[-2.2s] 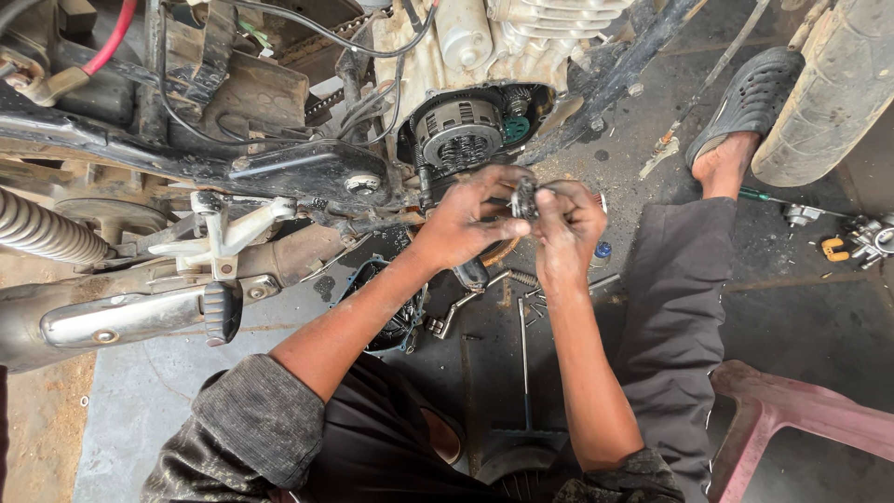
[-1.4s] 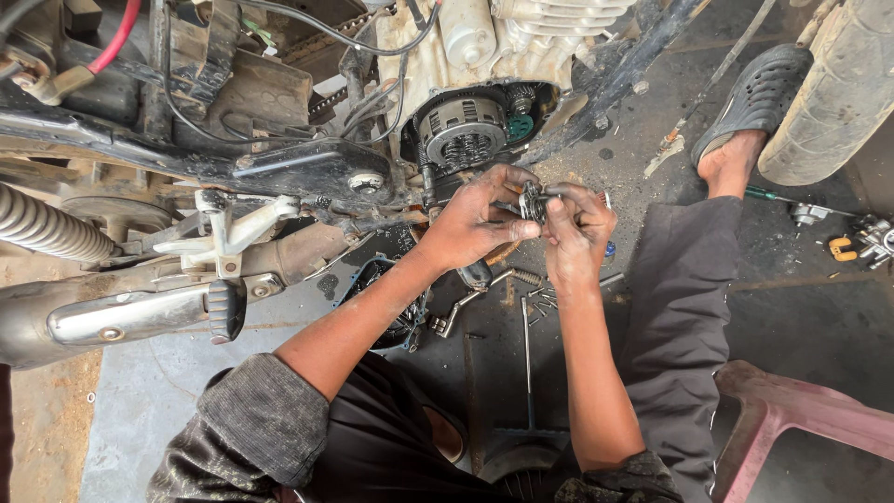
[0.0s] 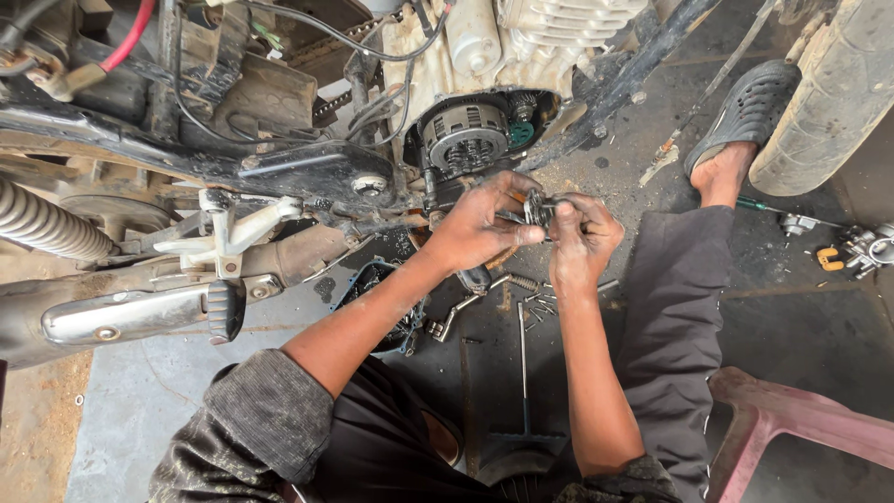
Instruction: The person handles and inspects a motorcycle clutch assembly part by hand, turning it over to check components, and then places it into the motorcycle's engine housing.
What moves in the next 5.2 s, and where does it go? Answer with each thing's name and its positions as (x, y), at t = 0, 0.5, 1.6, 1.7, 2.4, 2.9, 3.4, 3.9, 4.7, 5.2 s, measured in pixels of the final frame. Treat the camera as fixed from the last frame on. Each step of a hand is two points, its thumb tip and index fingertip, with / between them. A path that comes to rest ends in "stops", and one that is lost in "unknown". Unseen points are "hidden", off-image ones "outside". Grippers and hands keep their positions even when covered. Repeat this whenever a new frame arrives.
steel bolt: (555, 203) hidden (551, 199) (551, 201) (551, 199) (586, 232) hidden hidden hidden hidden
left hand: (542, 239)/(537, 192) (535, 238)/(538, 206) (533, 242)/(538, 200) (534, 245)/(536, 200) (536, 239)/(541, 194) (535, 230)/(539, 189) (530, 219)/(531, 178) (528, 233)/(533, 177) stops
right hand: (560, 205)/(559, 203) (583, 201)/(580, 205) (565, 203)/(560, 202) (570, 202)/(558, 205) (560, 198)/(561, 193) (609, 203)/(579, 208) (559, 210)/(555, 215) (548, 205)/(551, 190) (540, 208)/(547, 190) (539, 203)/(544, 194)

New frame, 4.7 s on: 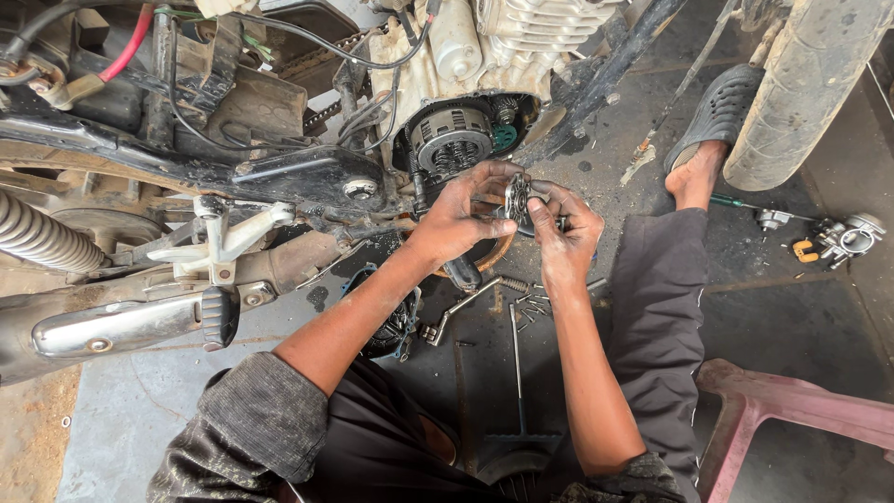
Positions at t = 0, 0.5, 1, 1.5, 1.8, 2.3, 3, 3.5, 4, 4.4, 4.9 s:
steel bolt: hidden hidden hidden hidden hidden hidden hidden hidden hidden (566, 191) (519, 228)
right hand: (529, 204)/(535, 186) (528, 199)/(533, 191) (534, 195)/(538, 189) (531, 195)/(531, 188) (524, 193)/(528, 192) (525, 192)/(528, 190) (529, 195)/(529, 190) (527, 199)/(529, 189) (526, 195)/(530, 192) (580, 187)/(564, 186) (541, 206)/(533, 220)

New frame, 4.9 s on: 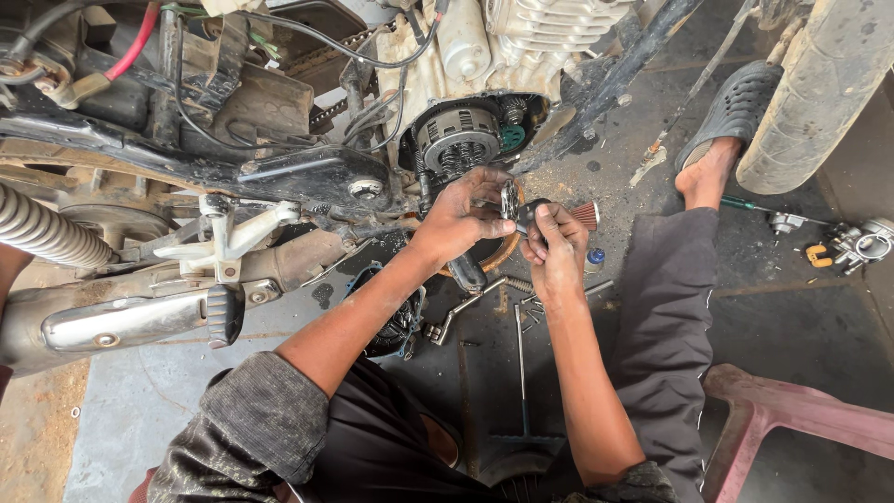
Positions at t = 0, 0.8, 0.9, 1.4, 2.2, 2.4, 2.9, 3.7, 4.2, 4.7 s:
left hand: (512, 230)/(509, 184) (509, 229)/(506, 175) (509, 227)/(505, 175) (506, 229)/(500, 173) stops
right hand: (544, 207)/(536, 221) (521, 213)/(524, 205) (518, 214)/(521, 207) (518, 205)/(520, 206) (516, 204)/(518, 202) (515, 204)/(518, 203) (513, 202)/(518, 195) (523, 197)/(521, 195) stops

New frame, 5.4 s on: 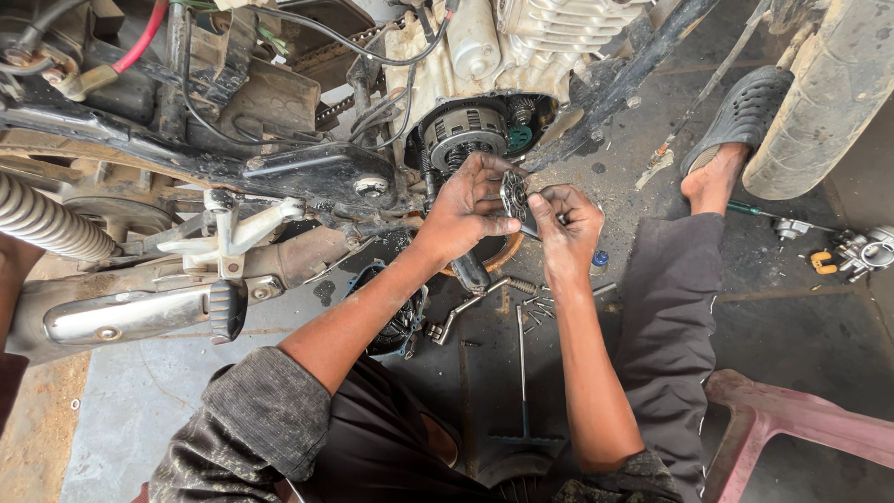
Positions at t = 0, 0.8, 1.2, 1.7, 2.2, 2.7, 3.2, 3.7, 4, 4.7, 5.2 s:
round metal clutch plate with bearing: (514, 197) (515, 197) (513, 196) (515, 200) (515, 211) (515, 217) (517, 227) stops
left hand: (517, 229)/(508, 172) (516, 227)/(507, 171) (516, 229)/(509, 171) (519, 235)/(513, 175) (520, 244)/(514, 187) (515, 247)/(514, 195) (521, 256)/(517, 209) (517, 252)/(514, 201) (513, 251)/(509, 203) (513, 253)/(516, 202) (516, 254)/(517, 205)
right hand: (531, 195)/(535, 199) (534, 204)/(535, 197) (532, 199)/(534, 197) (536, 203)/(538, 199) (537, 214)/(533, 215) (532, 224)/(529, 219) (531, 235)/(529, 237) (532, 234)/(528, 231) (531, 227)/(528, 230) (535, 226)/(529, 234) (542, 228)/(534, 243)

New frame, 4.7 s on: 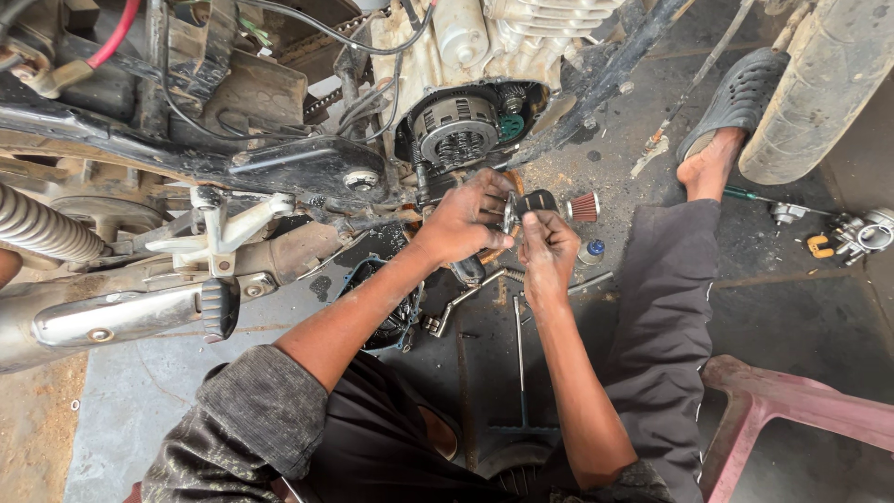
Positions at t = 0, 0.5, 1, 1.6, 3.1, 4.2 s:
round metal clutch plate with bearing: (510, 215) (509, 217) (513, 224) (511, 219) (527, 222) (523, 234)
steel bolt: hidden hidden hidden hidden (546, 229) (590, 240)
left hand: (508, 245)/(509, 193) (510, 246)/(511, 196) (513, 250)/(518, 198) (509, 249)/(521, 197) (530, 254)/(533, 201) (520, 262)/(526, 212)
right hand: (529, 217)/(523, 225) (536, 219)/(528, 234) (529, 224)/(522, 240) (543, 222)/(538, 252) (548, 219)/(554, 223) (608, 230)/(597, 242)

